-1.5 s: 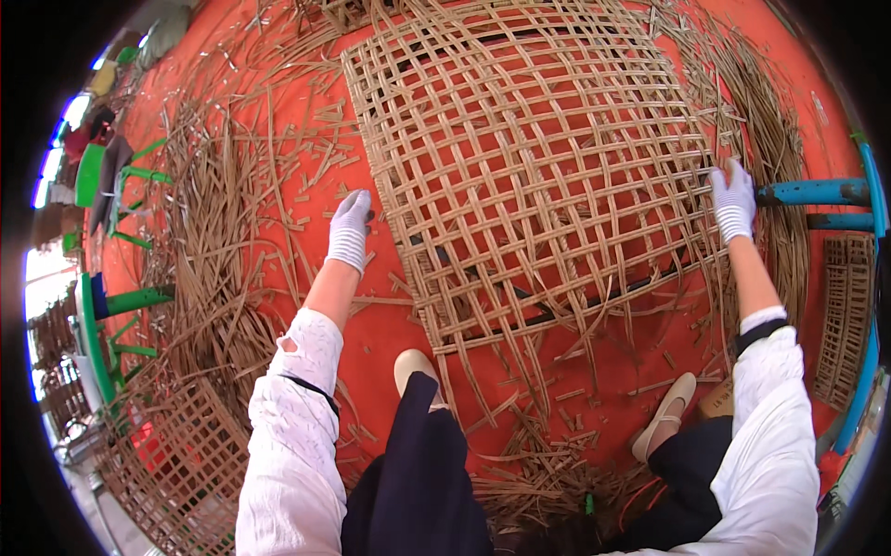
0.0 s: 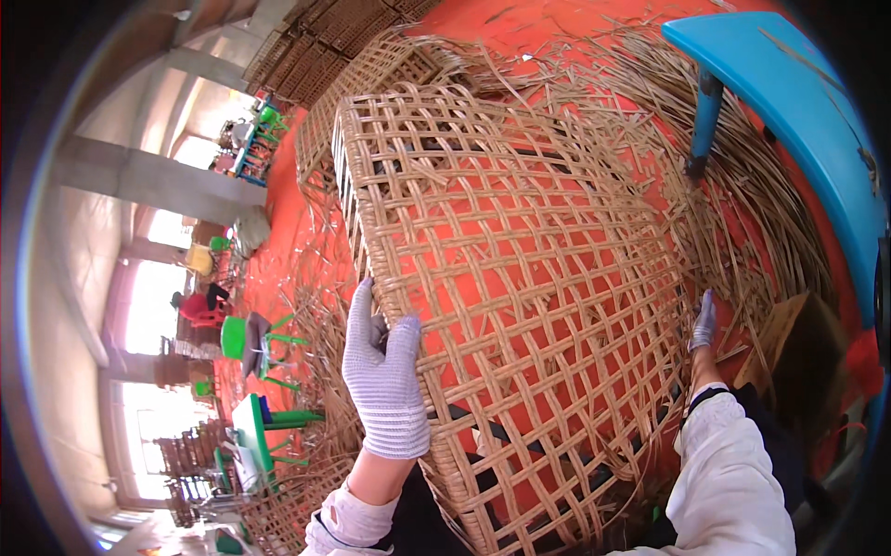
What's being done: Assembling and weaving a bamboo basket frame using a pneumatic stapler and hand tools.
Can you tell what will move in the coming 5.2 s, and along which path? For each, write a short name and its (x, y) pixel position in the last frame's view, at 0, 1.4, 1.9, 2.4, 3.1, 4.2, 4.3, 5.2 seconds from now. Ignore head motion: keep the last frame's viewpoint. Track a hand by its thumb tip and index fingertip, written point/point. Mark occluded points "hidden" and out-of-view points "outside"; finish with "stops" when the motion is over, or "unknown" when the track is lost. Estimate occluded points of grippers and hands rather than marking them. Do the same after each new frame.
woven basket with black metal frame: (522, 306) (508, 292) (570, 337) (527, 475) (532, 517) outside (545, 555) outside
left hand: (409, 322)/(372, 282) (356, 459)/(363, 427) (449, 461)/(462, 455) (348, 525)/(335, 506) (371, 540)/(353, 520) outside/(350, 545) (382, 547)/(361, 534) outside
right hand: (710, 289)/(700, 295) (791, 215)/(767, 214) (772, 255)/(753, 247) (644, 375)/(640, 383) (521, 511)/(528, 497) outside outside outside

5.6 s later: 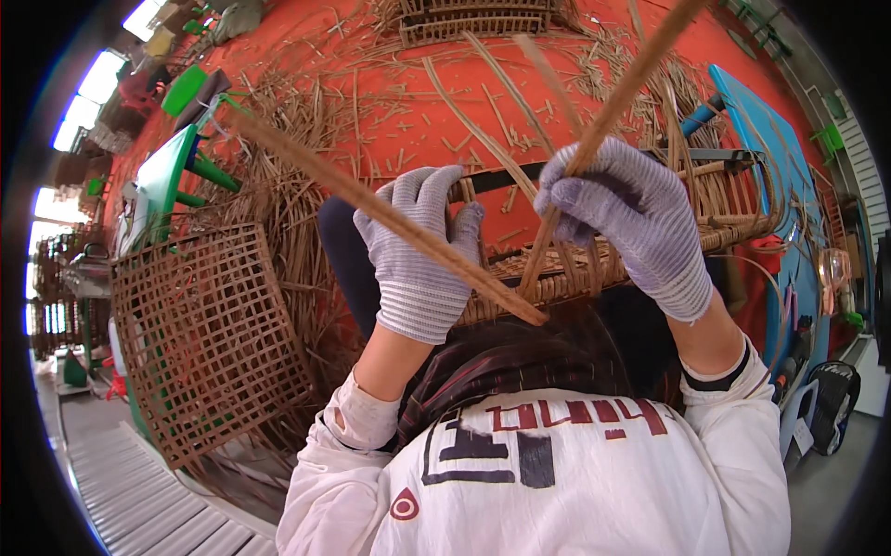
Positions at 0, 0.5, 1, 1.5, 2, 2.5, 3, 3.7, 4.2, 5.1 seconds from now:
woven basket with black metal frame: (585, 257) (596, 260) (588, 259) (578, 254) (579, 253) (568, 254) (561, 224) (536, 214) (534, 216) (564, 188)
left hand: (470, 209)/(457, 175) (469, 212)/(459, 178) (460, 202)/(462, 168) (452, 183)/(451, 177) (466, 192)/(460, 188) (460, 186)/(456, 171) (453, 131)/(446, 127) (443, 205)/(451, 185) (433, 196)/(436, 188) (431, 188)/(408, 153)
right hand: (562, 186)/(548, 175) (483, 151)/(472, 144) (494, 107)/(504, 114) (521, 112)/(520, 108) (472, 122)/(466, 135) (512, 109)/(514, 115) (500, 236)/(474, 216) (492, 251)/(460, 232) (514, 211)/(506, 189) (525, 200)/(528, 182)

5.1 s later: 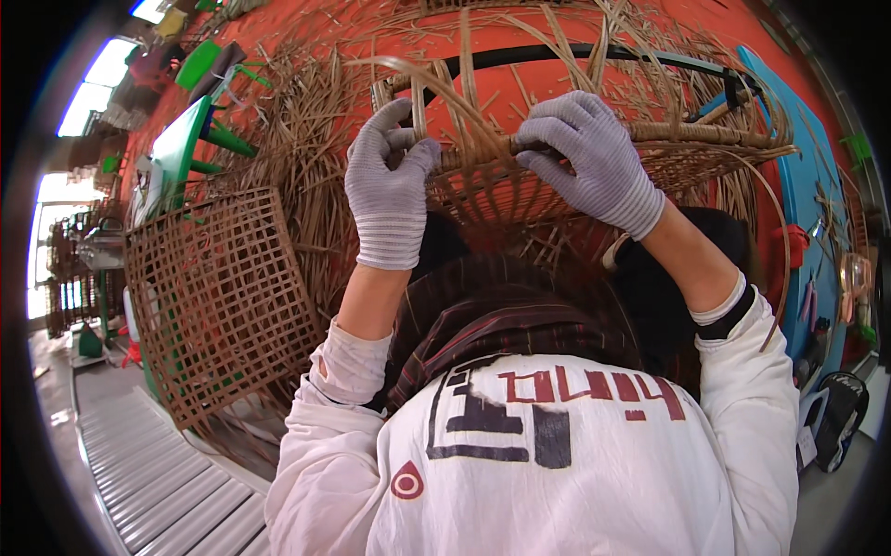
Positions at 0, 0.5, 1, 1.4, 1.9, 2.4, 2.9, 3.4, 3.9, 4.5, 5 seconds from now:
woven basket with black metal frame: (571, 146) (571, 150) (571, 147) (581, 148) (574, 152) (575, 150) (572, 148) (588, 149) (579, 144) (590, 141) (601, 139)
left hand: (431, 144)/(409, 109) (466, 169)/(450, 130) (486, 175)/(458, 115) (471, 180)/(464, 130) (445, 186)/(442, 140) (455, 169)/(455, 134) (410, 156)/(415, 135) (469, 100)/(467, 69) (489, 78)/(489, 69) (480, 79)/(484, 99) (470, 84)/(481, 102)
right hand: (528, 157)/(531, 138) (483, 124)/(492, 116) (487, 106)/(488, 101) (489, 111)/(497, 109) (487, 117)/(500, 117) (488, 110)/(497, 106) (486, 107)/(495, 110) (486, 105)/(486, 102) (534, 118)/(545, 99) (580, 100)/(584, 92) (609, 133)/(623, 128)

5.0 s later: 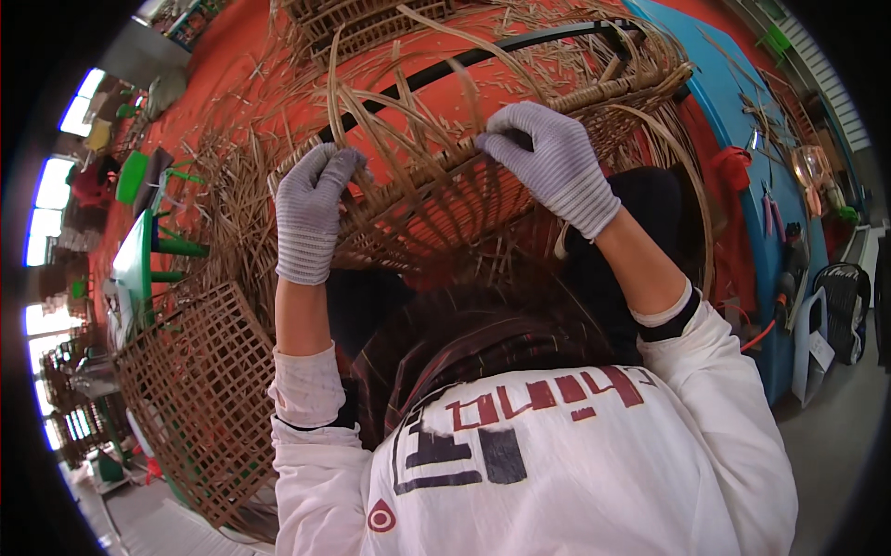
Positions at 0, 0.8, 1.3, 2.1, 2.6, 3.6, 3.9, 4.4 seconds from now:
woven basket with black metal frame: (480, 153) (467, 154) (462, 158) (457, 164) (444, 170) (454, 201) (468, 201) (493, 205)
left hand: (343, 152)/(360, 163) (349, 149)/(363, 160) (348, 149)/(363, 157) (353, 149)/(369, 160) (360, 152)/(373, 156) (334, 162)/(323, 151) (347, 181)/(338, 164) (358, 217)/(345, 190)
right hand: (484, 144)/(500, 131) (480, 120)/(502, 102) (483, 108)/(504, 96) (433, 156)/(449, 127) (456, 122)/(477, 106) (384, 159)/(379, 164) (331, 128)/(336, 128) (355, 154)/(369, 150)

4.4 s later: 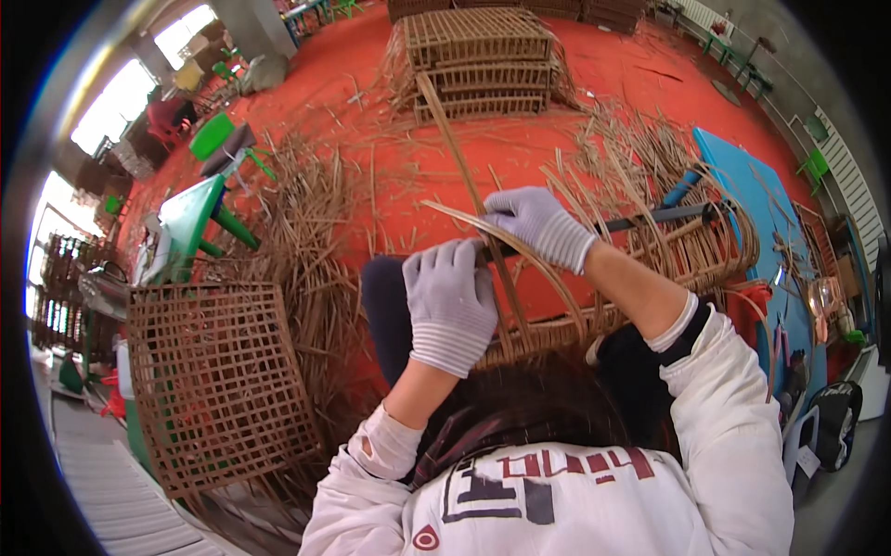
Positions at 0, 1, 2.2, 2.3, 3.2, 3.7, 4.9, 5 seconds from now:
woven basket with black metal frame: (585, 299) (577, 318) (582, 323) (580, 325) (577, 329) (586, 323) (579, 313) (579, 312)
left hand: (478, 274)/(477, 247) (482, 290)/(485, 263) (497, 292)/(499, 272) (490, 286)/(494, 267) (519, 287)/(509, 271) (513, 276)/(504, 258) (520, 278)/(515, 266) (521, 278)/(516, 267)
right hand: (485, 220)/(493, 221) (501, 215)/(502, 232) (493, 252)/(510, 260) (492, 258)/(509, 263) (530, 225)/(526, 226) (531, 317)/(530, 316) (530, 341)/(524, 347) (528, 344)/(523, 349)

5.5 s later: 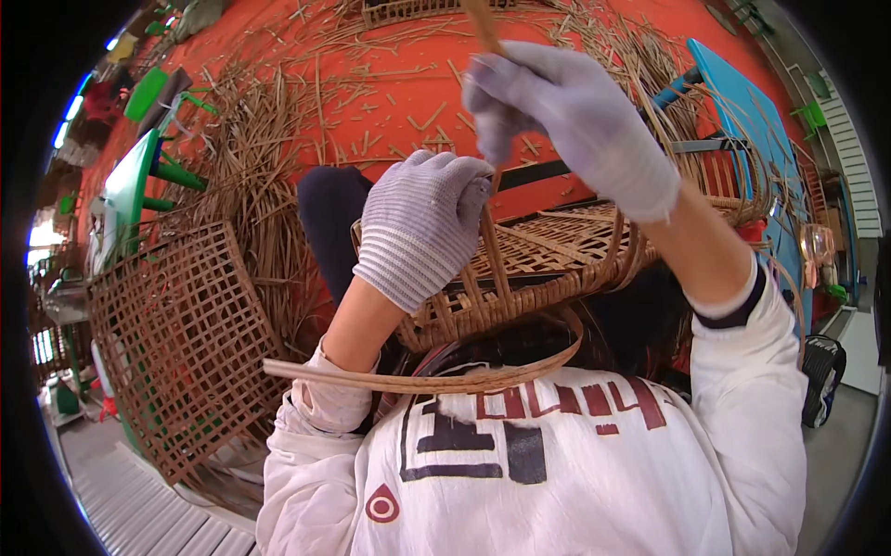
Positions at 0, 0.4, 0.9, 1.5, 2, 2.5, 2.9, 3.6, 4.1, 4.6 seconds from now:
woven basket with black metal frame: (571, 243) (563, 239) (563, 242) (571, 240) (567, 248) (571, 246) (565, 241) (563, 231) (565, 233) (558, 223)
left hand: (476, 187)/(472, 179) (467, 183)/(464, 158) (488, 197)/(476, 170) (480, 191)/(479, 174) (490, 190)/(484, 175) (485, 185)/(485, 165) (490, 185)/(482, 148) (486, 163)/(488, 149) (494, 163)/(500, 146) (476, 143)/(476, 125)
right hand: (473, 70)/(475, 116) (432, 93)/(447, 117) (445, 99)/(444, 92) (506, 235)/(489, 232) (528, 206)/(520, 192) (505, 143)/(501, 136) (470, 134)/(494, 134) (524, 189)/(509, 173) (537, 188)/(528, 173) (491, 113)/(497, 116)

